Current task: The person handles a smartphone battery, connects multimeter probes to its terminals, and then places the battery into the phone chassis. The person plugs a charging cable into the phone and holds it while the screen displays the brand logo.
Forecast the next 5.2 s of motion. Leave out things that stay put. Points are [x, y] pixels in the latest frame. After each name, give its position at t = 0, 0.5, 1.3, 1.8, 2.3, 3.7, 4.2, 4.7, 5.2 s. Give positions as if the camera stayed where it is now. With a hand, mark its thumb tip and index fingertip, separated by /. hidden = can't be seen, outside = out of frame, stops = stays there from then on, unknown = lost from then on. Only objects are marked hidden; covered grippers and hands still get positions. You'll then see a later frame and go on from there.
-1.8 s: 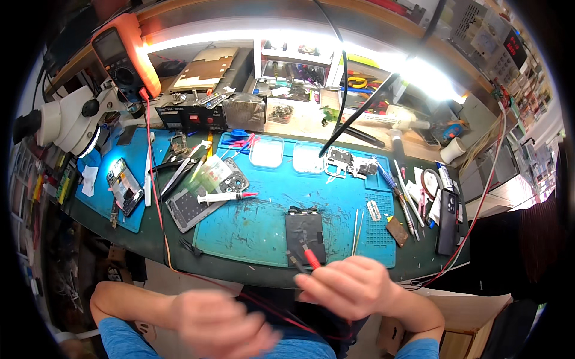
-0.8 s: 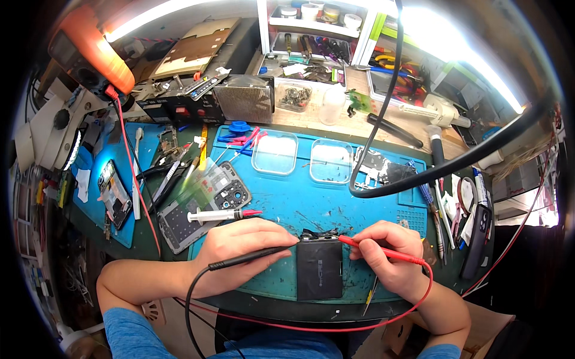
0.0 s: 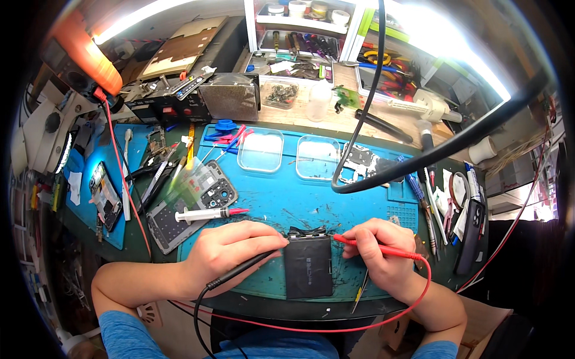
red multimeter probe: [379, 249] [376, 246] [380, 231] [376, 236] [370, 245] [374, 244] [368, 245] [308, 320] [267, 312]
black multimeter probe: [244, 266] [243, 266] [265, 247] [254, 252] [257, 257] [270, 251] [259, 253] [283, 326] [344, 284]
left hand: [272, 256]/[282, 242] [275, 256]/[285, 242] [285, 250]/[292, 238] [279, 251]/[285, 239] [280, 254]/[287, 242] [285, 249]/[292, 238] [282, 253]/[289, 240] [283, 286]/[282, 282] [290, 279]/[278, 268]
right hand: [354, 233]/[346, 240] [360, 229]/[348, 238] [363, 216]/[354, 227] [358, 222]/[348, 230] [345, 233]/[337, 235] [352, 227]/[344, 233] [346, 231]/[337, 235] [299, 312]/[298, 301] [334, 262]/[331, 249]

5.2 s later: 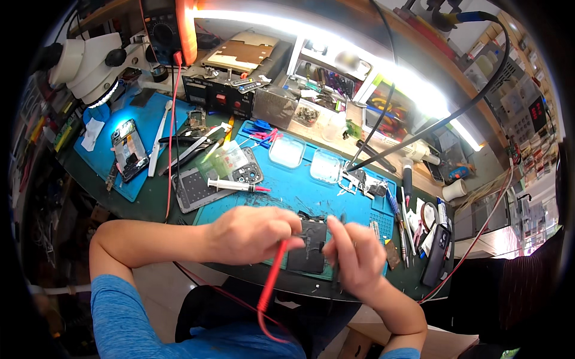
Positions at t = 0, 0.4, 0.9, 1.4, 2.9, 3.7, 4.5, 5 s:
red multimeter probe: [272, 274] [256, 213] [261, 220] [264, 219] [264, 221] [266, 219] [261, 221] [267, 220]
black multimeter probe: [338, 256] [354, 235] [356, 241] [355, 241] [354, 242] [352, 238] [362, 238] [364, 237]
left hand: [295, 248]/[291, 234] [286, 222]/[291, 210] [285, 228]/[291, 218] stops
right hand: [331, 239]/[333, 224] [338, 229]/[328, 217] [330, 228]/[325, 228] [333, 224]/[326, 229] [331, 227]/[327, 230] [331, 223]/[326, 228] [338, 219]/[335, 229] [340, 220]/[338, 231]

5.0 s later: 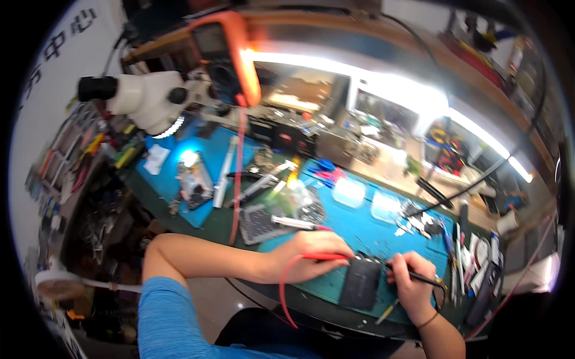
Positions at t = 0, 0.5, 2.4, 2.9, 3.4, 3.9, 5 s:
red multimeter probe: [324, 257] [321, 258] hidden [336, 256] [325, 256] [301, 239] [313, 276]
black multimeter probe: [415, 275] [408, 273] [410, 273] [410, 274] [409, 276] [410, 276] [383, 290]
right hand: [394, 258]/[391, 268] [391, 255]/[388, 265] [391, 255]/[389, 266] [392, 257]/[391, 267] [386, 260]/[388, 264] [393, 260]/[399, 243] [361, 281]/[364, 266]

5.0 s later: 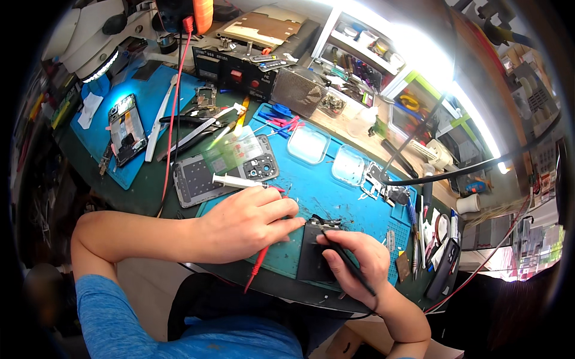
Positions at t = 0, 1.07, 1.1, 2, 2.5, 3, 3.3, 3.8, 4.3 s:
red multimeter probe: [266, 245] [270, 243] [269, 243] [268, 203] [269, 204] [280, 205] [280, 201] stops
left hand: [278, 238]/[296, 223] [274, 242]/[300, 222] [274, 242]/[300, 222] [288, 226]/[296, 215] [289, 228]/[296, 217] [294, 227]/[299, 219] stops

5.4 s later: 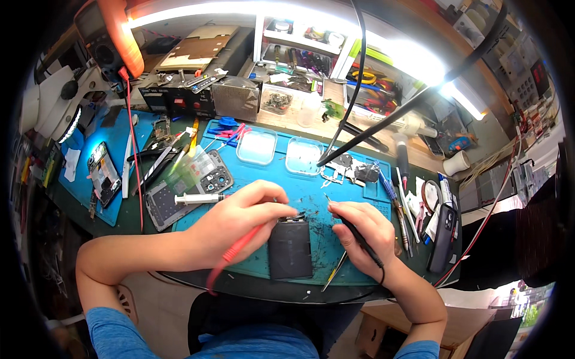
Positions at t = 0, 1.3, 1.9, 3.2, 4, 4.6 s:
red multimeter probe: [243, 242] [283, 253] [263, 235] [281, 202] [294, 195] [285, 267]
black multimeter probe: [358, 237] [362, 249] [361, 251] [360, 251] [361, 243] [310, 282]
left hand: [270, 228]/[291, 214] [298, 256]/[307, 221] [295, 228]/[313, 211] [301, 224]/[305, 217] [312, 222]/[309, 213] [291, 296]/[321, 291]
right hand: [331, 228]/[331, 206] [336, 239]/[335, 233] [334, 238]/[335, 232] [334, 239]/[335, 233] [338, 234]/[337, 231] [321, 257]/[322, 246]

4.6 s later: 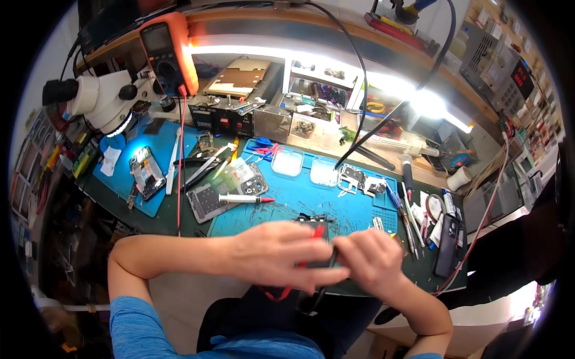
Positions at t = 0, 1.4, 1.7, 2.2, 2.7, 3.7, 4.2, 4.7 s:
black smartphone battery: [314, 242] [285, 295] [285, 296] [302, 275] [298, 285] [297, 280] [294, 282] [293, 273]
left hand: [311, 279]/[338, 270] [280, 278]/[284, 268] [275, 276]/[280, 269] [269, 260]/[276, 260] [280, 270]/[282, 262] [280, 270]/[286, 248] [276, 276]/[272, 262] [276, 260]/[280, 252]
right hand: [338, 249]/[338, 237] [298, 282]/[304, 263] [310, 283]/[310, 275] [302, 280]/[303, 267] [295, 286]/[296, 275] [298, 278]/[300, 271] [296, 282]/[298, 271] [292, 277]/[296, 269]

